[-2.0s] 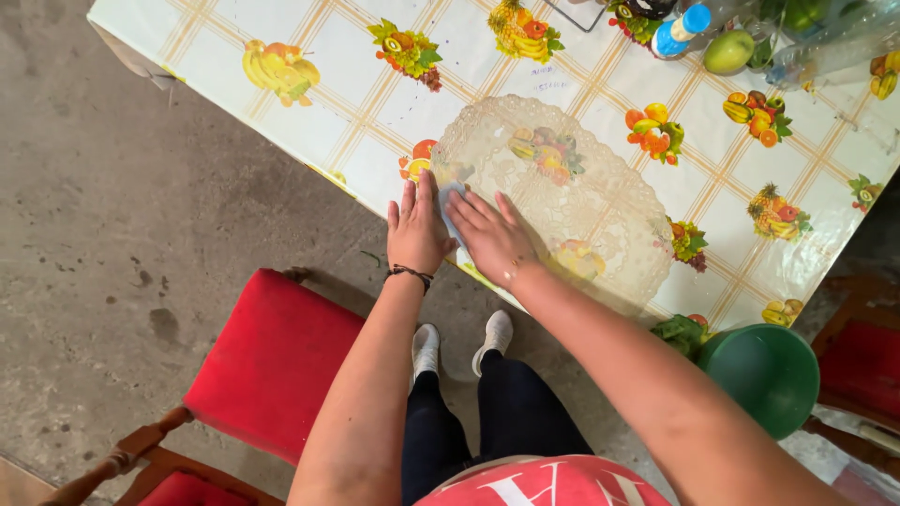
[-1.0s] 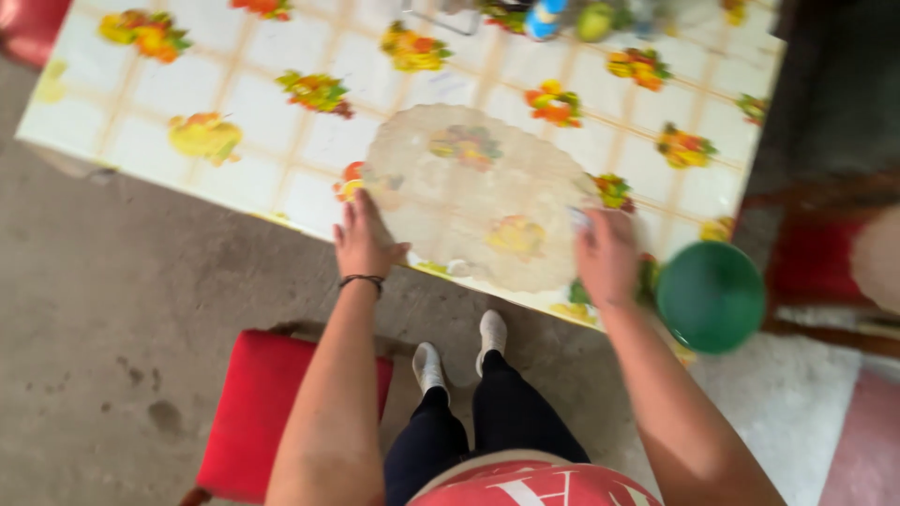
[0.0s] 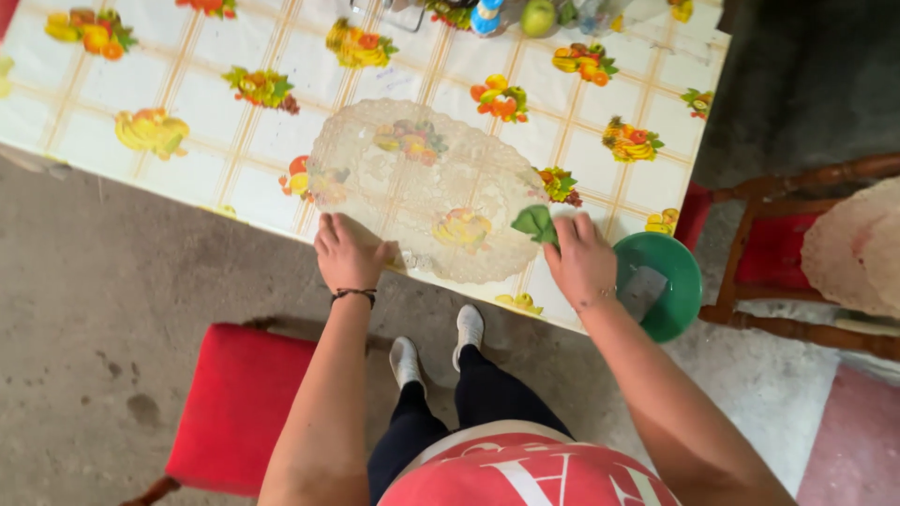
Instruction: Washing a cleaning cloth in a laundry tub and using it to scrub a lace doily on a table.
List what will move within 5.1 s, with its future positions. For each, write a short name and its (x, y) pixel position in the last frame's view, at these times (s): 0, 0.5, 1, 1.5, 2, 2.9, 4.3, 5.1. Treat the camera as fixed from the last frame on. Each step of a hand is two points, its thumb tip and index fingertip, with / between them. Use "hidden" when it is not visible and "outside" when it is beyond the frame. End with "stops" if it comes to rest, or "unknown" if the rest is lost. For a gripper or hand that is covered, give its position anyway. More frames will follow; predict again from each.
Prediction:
green cleaning cloth: (540, 226) (480, 198) (477, 153) (487, 162) (410, 199) (359, 99) (450, 241) (473, 204)
left hand: (385, 249)/(334, 216) (377, 247)/(336, 200) (378, 247)/(335, 198) (367, 243)/(327, 181) (364, 239)/(307, 184) (366, 238)/(307, 186) (369, 253)/(303, 199) (370, 254)/(309, 200)
right hand: (548, 250)/(559, 231) (467, 237)/(485, 197) (456, 191)/(467, 150) (481, 200)/(483, 158) (424, 229)/(405, 198) (362, 132)/(356, 96) (449, 278)/(440, 241) (468, 241)/(466, 200)

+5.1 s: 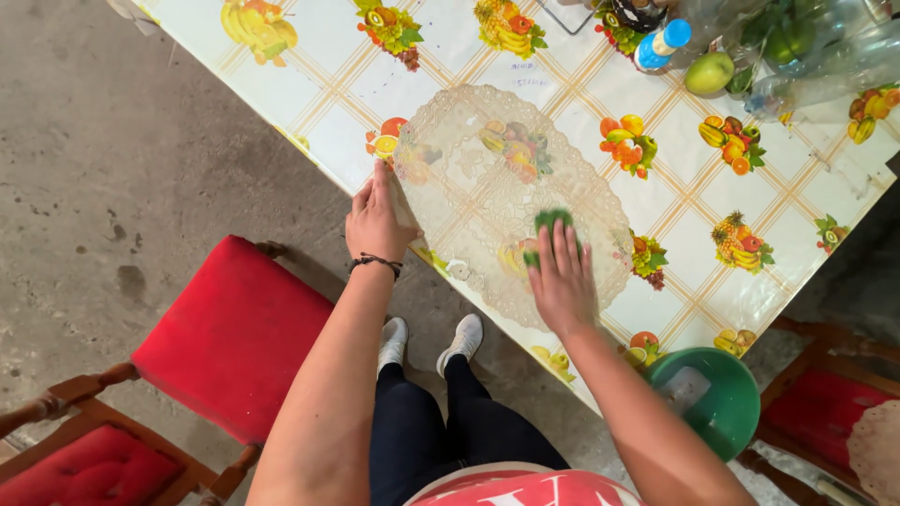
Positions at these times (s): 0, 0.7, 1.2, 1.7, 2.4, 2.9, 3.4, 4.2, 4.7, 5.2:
translucent oval lace doily: (513, 207) (513, 207) (513, 207) (513, 207) (506, 207) (549, 26) (478, 209) (487, 208) (497, 214) (504, 214)
green cleaning cloth: (548, 232) (538, 210) (414, 121) (602, 208) (580, 314) (573, 317) (597, 340) (458, 219) (455, 143) (472, 166)
left hand: (417, 239)/(377, 161) (418, 236)/(379, 159) (418, 235)/(379, 156) (406, 215)/(389, 163) (419, 165)/(393, 143) (563, 87)/(571, 20) (546, 302)/(562, 276) (373, 210)/(336, 177) (361, 191)/(345, 176) (365, 189)/(347, 179)
right hand: (526, 268)/(542, 225) (520, 247)/(531, 205) (413, 161)/(410, 116) (567, 234)/(605, 200) (580, 322)/(594, 294) (568, 326)/(589, 297) (602, 333)/(618, 312) (479, 250)/(454, 220) (461, 186)/(455, 139) (481, 190)/(480, 146)

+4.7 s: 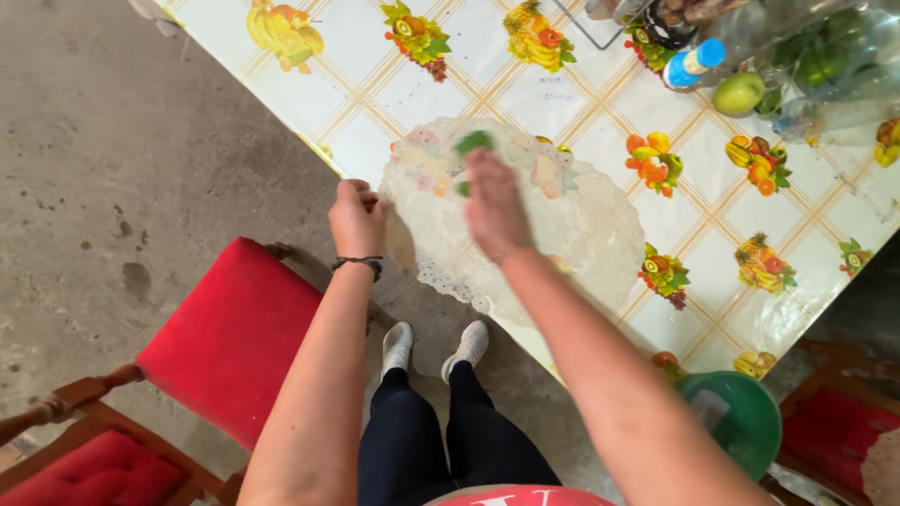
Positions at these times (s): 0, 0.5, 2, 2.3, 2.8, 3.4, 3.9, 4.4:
green cleaning cloth: (472, 155) (489, 177) (580, 237) (573, 261) (558, 259) (523, 152) (391, 169) (405, 198)
right hand: (478, 197)/(472, 151) (498, 201)/(498, 158) (567, 267)/(580, 231) (549, 288)/(579, 257) (559, 289)/(572, 253) (489, 178)/(520, 139) (397, 203)/(381, 165) (419, 225)/(401, 189)

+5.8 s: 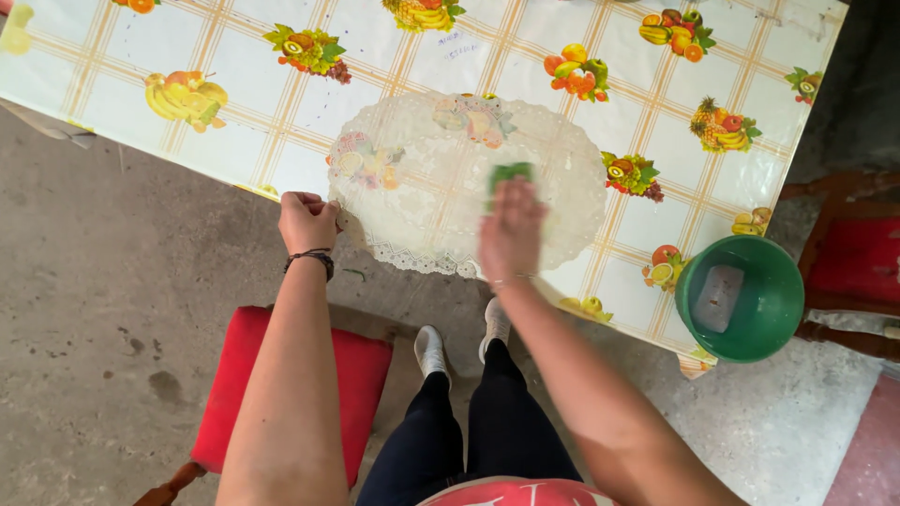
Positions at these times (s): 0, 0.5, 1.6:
green cleaning cloth: (509, 184) (515, 205) (479, 225)
right hand: (486, 218)/(506, 177) (517, 235)/(525, 191) (498, 246)/(481, 223)

